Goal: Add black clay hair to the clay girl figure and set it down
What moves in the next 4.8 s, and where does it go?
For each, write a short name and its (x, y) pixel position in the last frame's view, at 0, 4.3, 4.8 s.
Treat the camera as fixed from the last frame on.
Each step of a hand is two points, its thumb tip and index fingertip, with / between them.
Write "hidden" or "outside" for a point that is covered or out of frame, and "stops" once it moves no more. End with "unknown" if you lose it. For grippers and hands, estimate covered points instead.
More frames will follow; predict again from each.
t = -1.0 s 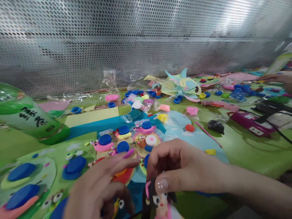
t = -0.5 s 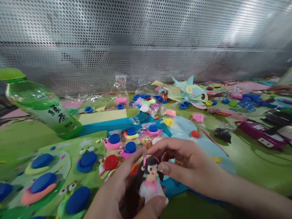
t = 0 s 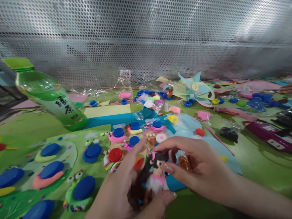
clay girl figure: (156, 179) (193, 119) (190, 113)
right hand: (159, 164)/(152, 154) (187, 113)/(191, 118) (187, 107)/(187, 110)

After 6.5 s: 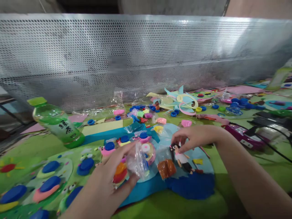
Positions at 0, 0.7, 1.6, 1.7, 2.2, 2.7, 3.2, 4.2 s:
clay girl figure: (181, 158) (180, 158) (180, 158) (180, 158) (180, 158) (180, 158) (180, 158) (164, 155)
crumpled clear plastic bag: (138, 161) (139, 165) (146, 170) (147, 172) (135, 149) (148, 113) (154, 117) (154, 117)
left hand: (132, 169)/(135, 145) (133, 174)/(135, 151) (147, 180)/(142, 151) (147, 178)/(142, 151) (133, 153)/(129, 134) (150, 116)/(150, 109) (175, 140)/(168, 131) (163, 134)/(155, 134)
right hand: (179, 153)/(173, 147) (153, 159)/(150, 165) (151, 171)/(148, 177) (151, 170)/(148, 178) (172, 124)/(173, 127) (174, 110)/(177, 112) (173, 110)/(177, 110) (168, 116)/(171, 117)

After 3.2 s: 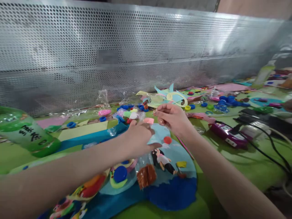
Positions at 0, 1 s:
clay girl figure: (163, 161) (138, 165)
left hand: (158, 143)/(152, 133) (137, 141)/(132, 139)
right hand: (153, 111)/(158, 111) (146, 119)/(152, 119)

